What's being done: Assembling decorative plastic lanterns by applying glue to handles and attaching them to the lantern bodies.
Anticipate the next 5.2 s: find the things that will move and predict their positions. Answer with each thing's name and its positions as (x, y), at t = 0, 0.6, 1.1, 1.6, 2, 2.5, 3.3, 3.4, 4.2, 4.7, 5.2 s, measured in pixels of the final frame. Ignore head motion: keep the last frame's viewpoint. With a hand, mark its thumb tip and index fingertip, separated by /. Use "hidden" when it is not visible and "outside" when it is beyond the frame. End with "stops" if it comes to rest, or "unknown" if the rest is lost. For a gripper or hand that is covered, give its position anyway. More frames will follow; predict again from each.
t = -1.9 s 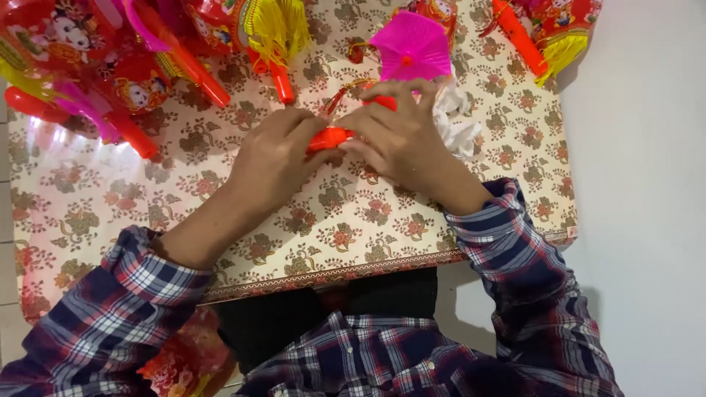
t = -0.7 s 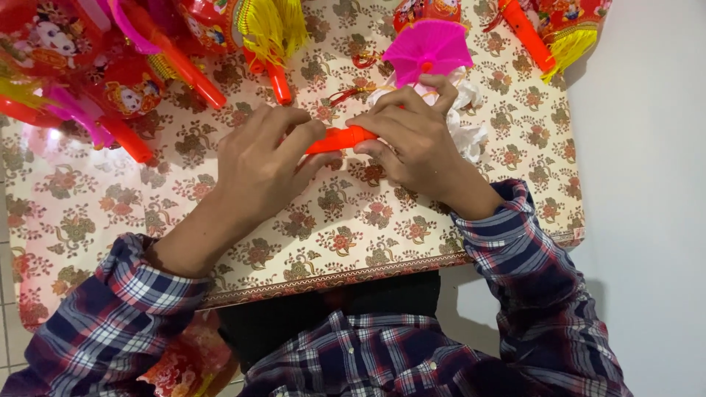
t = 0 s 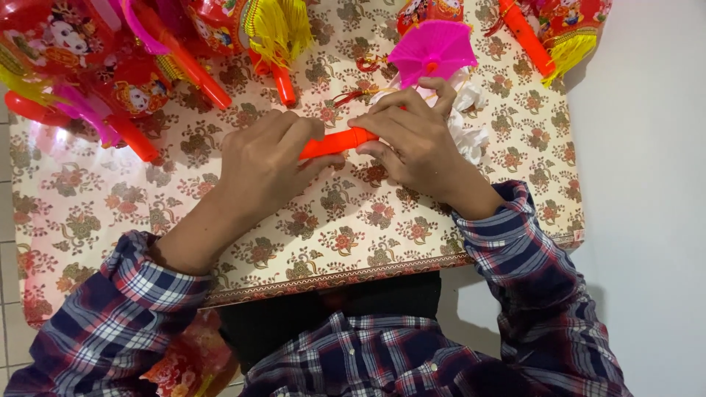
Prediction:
orange tube lantern handle: (324, 144) (322, 147) (319, 146) (333, 145) (335, 148) (338, 150) (312, 137) (316, 136) (311, 137) (270, 118) (308, 158)
orange cone handle cap: (364, 136) (363, 137) (362, 138) (360, 140) (354, 144) (364, 140) (314, 134) stops
large white tissue: (468, 132) (468, 132) (468, 132) (468, 132) (468, 132) (468, 132) (468, 132) (454, 130) (515, 46) (422, 109) (416, 121)
small crumpled white tissue: (468, 95) (468, 95) (468, 95) (468, 95) (468, 95) (468, 95) (468, 95) (473, 85) (469, 34) (440, 59) (440, 59)
left hand: (347, 158)/(317, 138) (349, 169)/(326, 127) (341, 162)/(327, 120) (329, 143)/(324, 145) (329, 141)/(310, 163) (336, 149)/(333, 174) (313, 113)/(320, 150) (317, 115)/(308, 158) (305, 117)/(317, 151) (251, 112)/(290, 130) (322, 169)/(308, 173)
right hand: (354, 143)/(355, 124) (355, 144)/(355, 125) (354, 146)/(355, 126) (352, 146)/(350, 128) (346, 146)/(345, 137) (360, 126)/(365, 132) (461, 83)/(497, 66) (423, 125)/(464, 97) (539, 44)/(547, 29) (463, 84)/(474, 7) (456, 147)/(475, 139)

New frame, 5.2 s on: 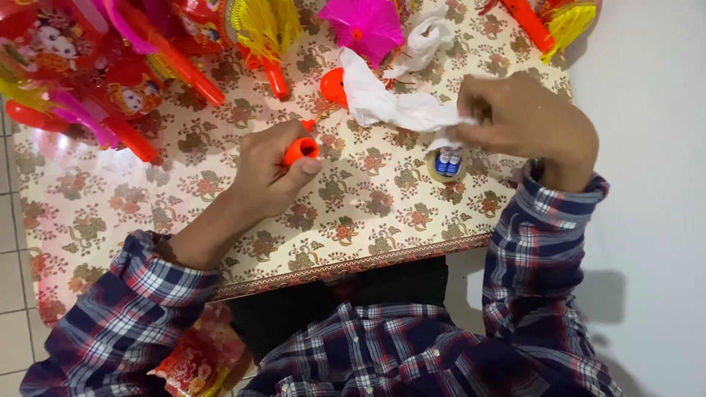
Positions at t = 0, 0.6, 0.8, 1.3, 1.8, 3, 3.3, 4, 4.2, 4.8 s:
orange tube lantern handle: (299, 152) (303, 150) (307, 150) (312, 154) (324, 162) (324, 166) (321, 164) (282, 130) (289, 133) (291, 141)
orange cone handle cap: (308, 125) (308, 125) (308, 125) (308, 125) (308, 125) (308, 125) (308, 125) (316, 125) (324, 126) (323, 135)
large white tissue: (399, 107) (405, 101) (444, 117) stops
blue and white battery: (442, 162) (442, 162) (442, 162) (444, 149) (374, 142) hidden hidden hidden hidden hidden
blue and white battery: (453, 163) (453, 163) (453, 163) (462, 153) (381, 161) (363, 156) (340, 164) (297, 126) (304, 128) hidden
left hand: (313, 162)/(301, 167) (319, 158)/(299, 167) (326, 159)/(305, 166) (334, 164)/(308, 167) (348, 176)/(334, 158) (349, 177)/(337, 161) (345, 173)/(332, 157) (289, 129)/(289, 125) (295, 137)/(295, 133) (301, 143)/(307, 130)
right hand: (450, 132)/(470, 123) (469, 108)/(463, 110) (436, 159)/(431, 133) (455, 150)/(447, 136) (396, 146)/(399, 128) (364, 168)/(392, 162) (348, 174)/(346, 172) (318, 136)/(306, 109) (322, 140)/(315, 107) (321, 141)/(318, 128)

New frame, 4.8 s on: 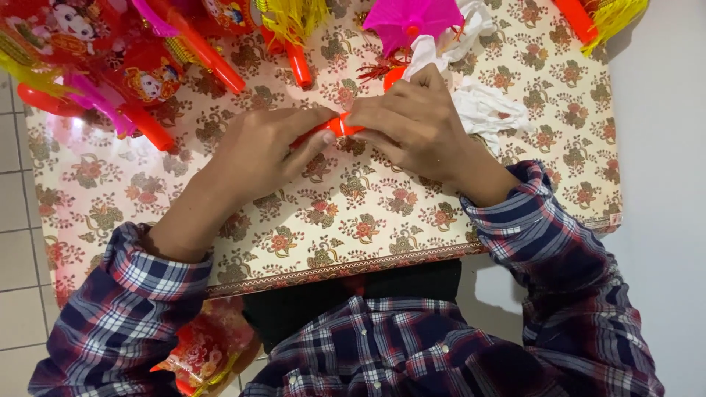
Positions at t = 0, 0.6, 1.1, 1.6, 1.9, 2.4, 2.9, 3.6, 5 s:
orange tube lantern handle: (318, 130) (319, 132) (327, 134) (315, 133) (303, 114) (318, 132) (316, 121) (329, 114) (319, 118)
orange cone handle cap: (352, 125) (349, 127) (350, 131) (348, 127) (338, 101) (347, 125) (358, 109) stops
left hand: (330, 133)/(335, 119) (336, 138)/(338, 120) (338, 134)/(331, 118) (344, 141)/(334, 123) (325, 111)/(315, 96) (343, 136)/(338, 118) (332, 136)/(309, 110) (316, 112)/(318, 99) (320, 128)/(316, 110)
right hand: (349, 131)/(348, 117) (347, 132)/(344, 126) (347, 136)/(345, 124) (344, 138)/(342, 115) (390, 88)/(394, 53) (352, 140)/(346, 113) (360, 114)/(359, 97) (360, 109)/(359, 91) (363, 113)/(364, 94)

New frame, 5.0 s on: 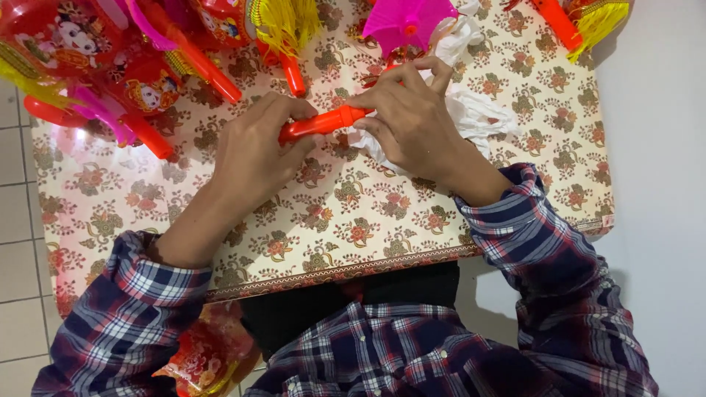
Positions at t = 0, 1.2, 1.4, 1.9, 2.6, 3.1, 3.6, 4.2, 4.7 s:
orange tube lantern handle: (313, 126) (327, 128) (328, 125) (263, 92) (267, 91) (252, 85) (268, 98) (295, 114) (311, 132)
orange cone handle cap: (353, 114) (354, 120) (362, 116) (268, 52) (264, 39) (250, 43) (270, 45) (321, 100) (339, 124)
red lantern with pink canopy: (409, 20) (409, 20) (409, 20) (381, 35) (376, 73) (369, 78) (379, 65) (416, 18) (433, 23)
left hand: (314, 135)/(310, 118) (316, 119)/(306, 130) (311, 116)/(310, 115) (280, 103)/(277, 61) (268, 103)/(282, 77) (248, 93)/(274, 93) (258, 90)/(290, 78) (308, 111)/(303, 95) (320, 134)/(312, 122)
right hand: (355, 120)/(356, 102) (361, 117)/(352, 109) (362, 120)/(356, 101) (392, 86)/outside (400, 73)/outside (391, 84)/outside (389, 74)/outside (426, 50)/outside (343, 143)/(337, 104)

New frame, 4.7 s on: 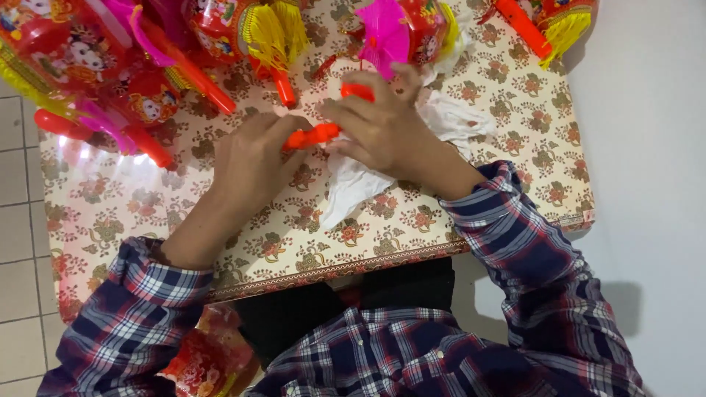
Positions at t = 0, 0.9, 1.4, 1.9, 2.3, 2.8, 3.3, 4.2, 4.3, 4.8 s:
orange tube lantern handle: (301, 139) (304, 147) (314, 137) (311, 143) (311, 141) (316, 138) (311, 141) (305, 152) (303, 150) (313, 143)
left hand: (310, 141)/(302, 130) (323, 154)/(307, 121) (321, 140)/(303, 128) (330, 151)/(305, 135) (317, 143)/(312, 116) (320, 145)/(307, 131) (320, 146)/(309, 137) (306, 134)/(309, 168) (301, 129)/(302, 160) (321, 149)/(322, 150)
right hand: (331, 149)/(325, 112) (322, 152)/(338, 136) (327, 140)/(336, 121) (328, 144)/(340, 124) (330, 140)/(334, 125) (331, 136)/(334, 124) (330, 135)/(333, 128) (336, 123)/(335, 122) (335, 138)/(340, 116) (326, 153)/(319, 129)

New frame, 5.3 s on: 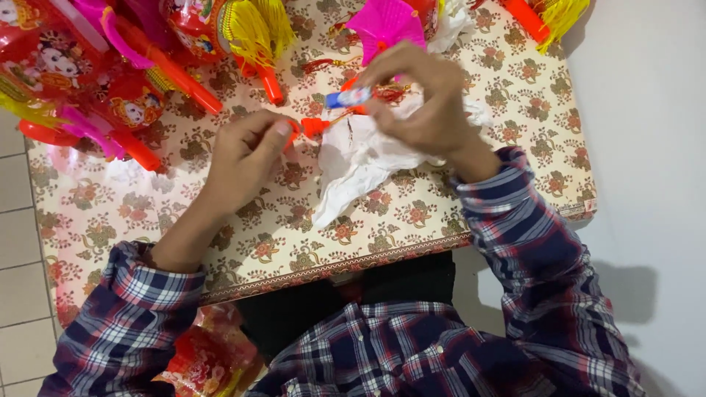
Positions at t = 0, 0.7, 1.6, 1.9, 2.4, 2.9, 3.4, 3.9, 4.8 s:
orange tube lantern handle: (289, 133) (287, 122) (369, 146) (327, 105) (302, 116) (300, 127) (302, 132) (317, 141) (316, 126)
orange cone handle cap: (313, 127) (313, 127) (313, 127) (313, 127) (313, 127) (329, 121) (333, 122) (336, 135) (347, 115)
blue and white battery: hidden hidden (413, 166) (477, 146) (448, 153) hidden hidden hidden hidden
blue and white battery: (350, 98) (441, 146) (438, 148) (438, 148) (438, 148) hidden hidden hidden hidden
left hand: (286, 124)/(298, 134) (286, 120)/(301, 134) (390, 150)/(401, 154) (349, 135)/(324, 95) (320, 147)/(306, 103) (314, 134)/(313, 122) (315, 135)/(303, 134) (314, 139)/(313, 151) (294, 125)/(278, 159)
right hand: (369, 96)/(365, 84) (447, 134)/(446, 130) (424, 173)/(410, 157) (485, 140)/(482, 128) (454, 147)/(451, 133) (332, 134)/(320, 104) (342, 126)/(339, 112) (344, 130)/(334, 122) (342, 122)/(342, 105)

